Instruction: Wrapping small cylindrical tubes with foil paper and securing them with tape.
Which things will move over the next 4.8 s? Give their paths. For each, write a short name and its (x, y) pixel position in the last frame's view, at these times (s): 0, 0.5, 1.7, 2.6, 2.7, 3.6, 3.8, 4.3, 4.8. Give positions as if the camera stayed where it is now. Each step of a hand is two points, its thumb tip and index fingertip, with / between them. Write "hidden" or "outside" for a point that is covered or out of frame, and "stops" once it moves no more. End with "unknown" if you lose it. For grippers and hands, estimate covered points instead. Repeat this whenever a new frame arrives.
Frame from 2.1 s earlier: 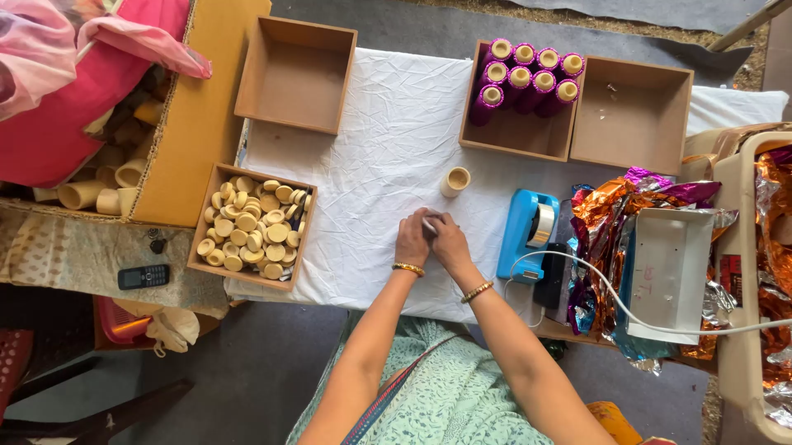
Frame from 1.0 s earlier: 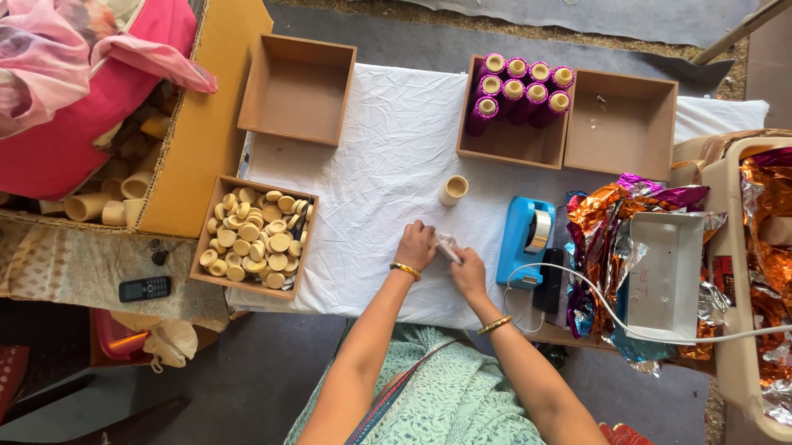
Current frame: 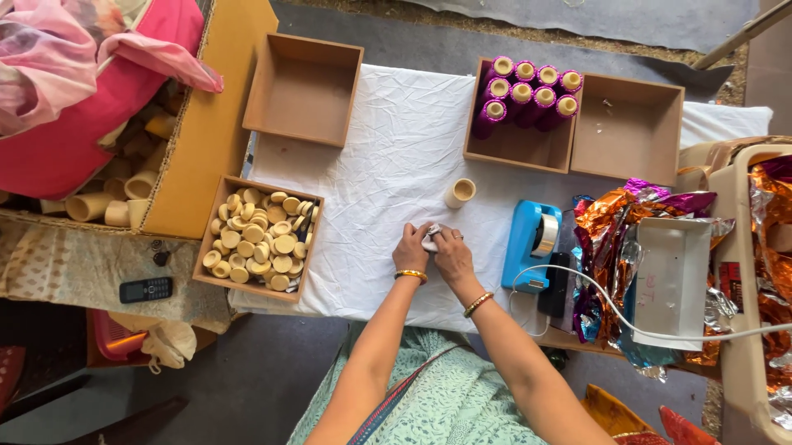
folded grey-white cloth: (431, 239) (455, 245) (440, 243) stops
left hand: (421, 242)/(430, 224) (432, 247)/(433, 229) (427, 246)/(438, 231) (429, 245)/(431, 234) (426, 247)/(431, 233) (424, 248)/(434, 234) (423, 248)/(433, 235) (433, 252)/(436, 235) (434, 255)/(438, 238)
right hand: (440, 247)/(433, 235) (455, 245)/(450, 242) (449, 249)/(447, 246) (440, 248)/(434, 242) (440, 248)/(435, 244) (445, 251)/(436, 246) (442, 248)/(438, 250) (452, 251)/(442, 242) (445, 249)/(443, 251)

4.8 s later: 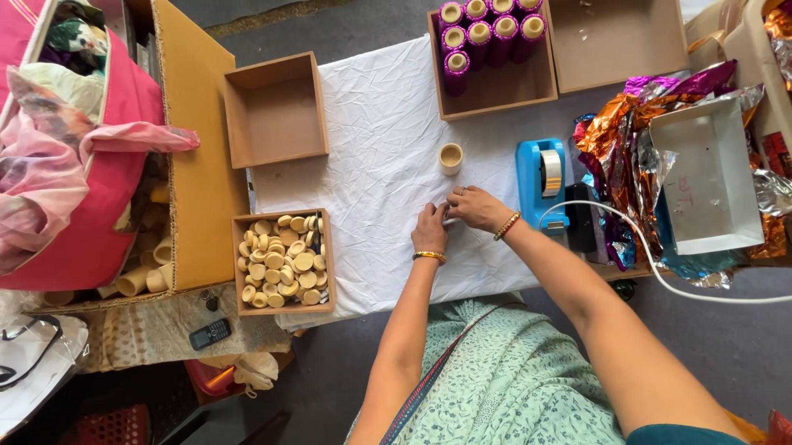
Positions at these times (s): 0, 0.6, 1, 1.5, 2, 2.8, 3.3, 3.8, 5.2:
folded grey-white cloth: (448, 214) (449, 217) (459, 200) (454, 213) (449, 225) (444, 222) (446, 223) (449, 217) (476, 198)
left hand: (449, 223)/(448, 205) (444, 220)/(446, 207) (455, 229)/(442, 206) (453, 224)/(442, 213) (443, 225)/(442, 213) (447, 228)/(446, 210) (443, 223)/(446, 208) (444, 218)/(445, 203) (434, 244)/(439, 237)
right hand: (456, 215)/(455, 217) (456, 219)/(451, 219) (468, 199)/(459, 197) (453, 224)/(453, 221) (457, 224)/(455, 222) (450, 216)/(450, 214) (452, 220)/(452, 219) (456, 217)/(449, 215) (498, 212)/(483, 204)

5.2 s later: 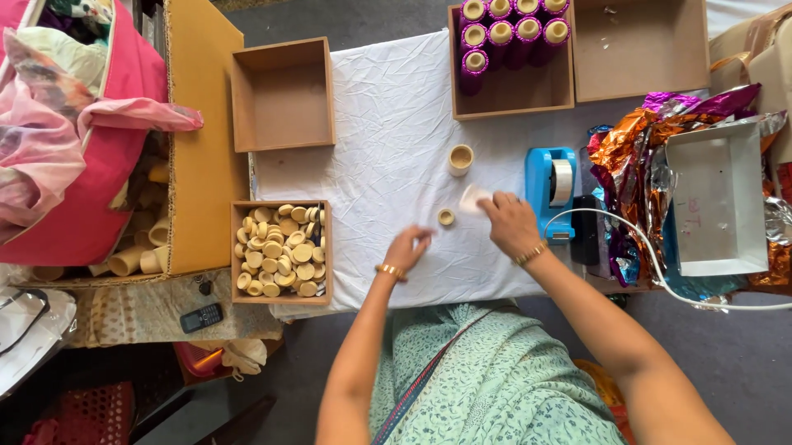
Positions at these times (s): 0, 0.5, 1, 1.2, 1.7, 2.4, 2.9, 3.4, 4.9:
small round wooden cap: (445, 218) (445, 218) (418, 213) (405, 211) (371, 205) (389, 210) stops
folded grey-white cloth: (474, 199) (487, 288) (482, 203) (488, 196) stops
shallow grey-white tray: (717, 200) (717, 200) (717, 200) (717, 200) (717, 200) (716, 188) (738, 200) (747, 204) (747, 204)
left hand: (428, 242)/(434, 235) (411, 318)/(410, 310) (436, 230)/(445, 222) (398, 215)/(399, 205) (391, 235)/(385, 205) (477, 236)/(486, 218) (481, 240)/(489, 225) (480, 246)/(490, 235) (582, 217)/(538, 145)
right hand: (495, 215)/(480, 206) (504, 283)/(490, 277) (490, 246)/(477, 220) (494, 257)/(477, 238) (552, 283)/(548, 286) (675, 171)/(674, 176) (639, 207)/(641, 192) (703, 106)/(704, 91) (589, 150)/(575, 143)

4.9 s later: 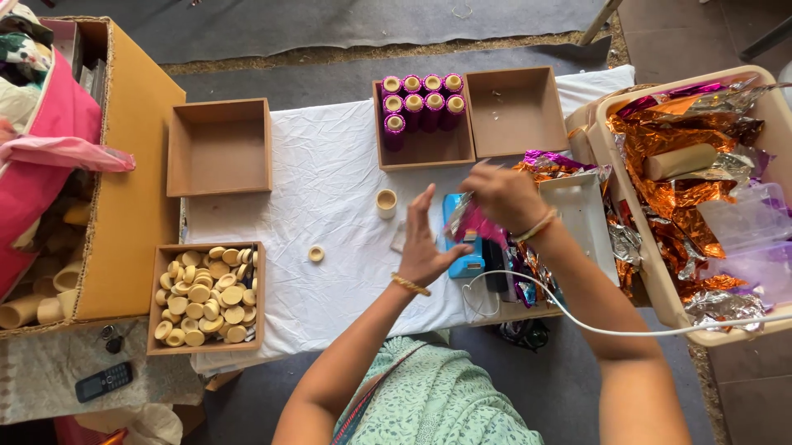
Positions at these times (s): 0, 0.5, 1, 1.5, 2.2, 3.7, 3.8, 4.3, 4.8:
dark magenta foil piece: (474, 222) (447, 223) (471, 218) (717, 228) (703, 243) stops
purple and silver foil sheet: hidden hidden hidden hidden hidden (757, 63) (701, 64) (395, 201) (369, 264)
left hand: (475, 245)/(435, 187) (435, 221)/(430, 214) (447, 215)/(444, 205) (378, 232)/(376, 226) (379, 243)/(379, 239) (361, 251)/(363, 248) (372, 247)/(374, 244) (405, 226)/(399, 219) (364, 278)/(350, 268)
right hand: (477, 194)/(466, 189) (469, 230)/(466, 192) (482, 234)/(485, 203) (720, 246)/(760, 239) (709, 160)/(701, 148) (738, 94)/(764, 64) (669, 106)/(674, 85) (451, 237)/(425, 243) (629, 359)/(643, 342)

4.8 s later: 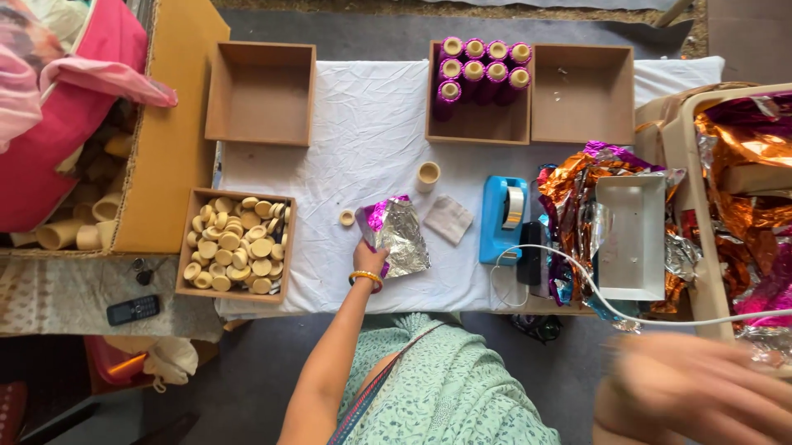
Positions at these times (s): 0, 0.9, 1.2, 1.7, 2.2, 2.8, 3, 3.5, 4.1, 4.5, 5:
beige cylindrical tube: (427, 177) (427, 177) (427, 177) (427, 177) (427, 177) (427, 177) (427, 177) (427, 177) (427, 163) (397, 221) (402, 230)
purple and silver foil sheet: (395, 235) (387, 228) (385, 223) (386, 220) (385, 221) (343, 294) (325, 340) (392, 217) (391, 207) (387, 200) (385, 200)
left hand: (388, 249)/(375, 236) (389, 228)/(394, 214) (386, 213)/(400, 198) (387, 187)/(390, 184) (371, 241)/(345, 214) (330, 298)/(330, 292) (320, 318)/(316, 313) (371, 240)/(361, 231) (393, 254)/(402, 243) (391, 246)/(393, 243) (385, 246)/(385, 244)
right hand: (683, 392)/(708, 380) (405, 259)/(394, 240) (404, 261)/(390, 240) (403, 261)/(390, 240) (404, 221)/(414, 192) (368, 311)/(359, 304) (367, 340)/(354, 340) (433, 196)/(442, 176) (413, 180)/(422, 152) (407, 233)/(391, 209) (412, 250)/(401, 217)

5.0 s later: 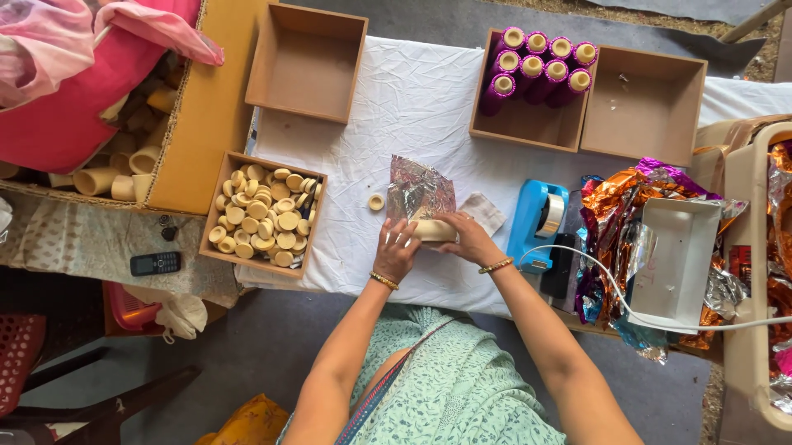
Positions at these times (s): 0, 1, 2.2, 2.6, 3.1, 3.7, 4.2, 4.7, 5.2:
beige cylindrical tube: (433, 230) (438, 229) (421, 231) (421, 232) (421, 232) (423, 224) (424, 220) (428, 214) (430, 211)
left hand: (414, 244)/(415, 242) (422, 227)/(427, 219) (432, 239)/(446, 225) (430, 240)/(447, 226) (432, 238)/(446, 225) (432, 230)/(445, 213) (440, 234)/(448, 211) (440, 223)/(450, 215) (438, 219)/(451, 208)
right hand: (441, 252)/(435, 217) (446, 243)/(448, 219) (433, 193)/(438, 190) (447, 187)/(444, 184) (451, 200)/(452, 196) (481, 183)/(480, 180) (449, 243)/(446, 228) (471, 215)/(474, 201) (489, 211)/(487, 197)

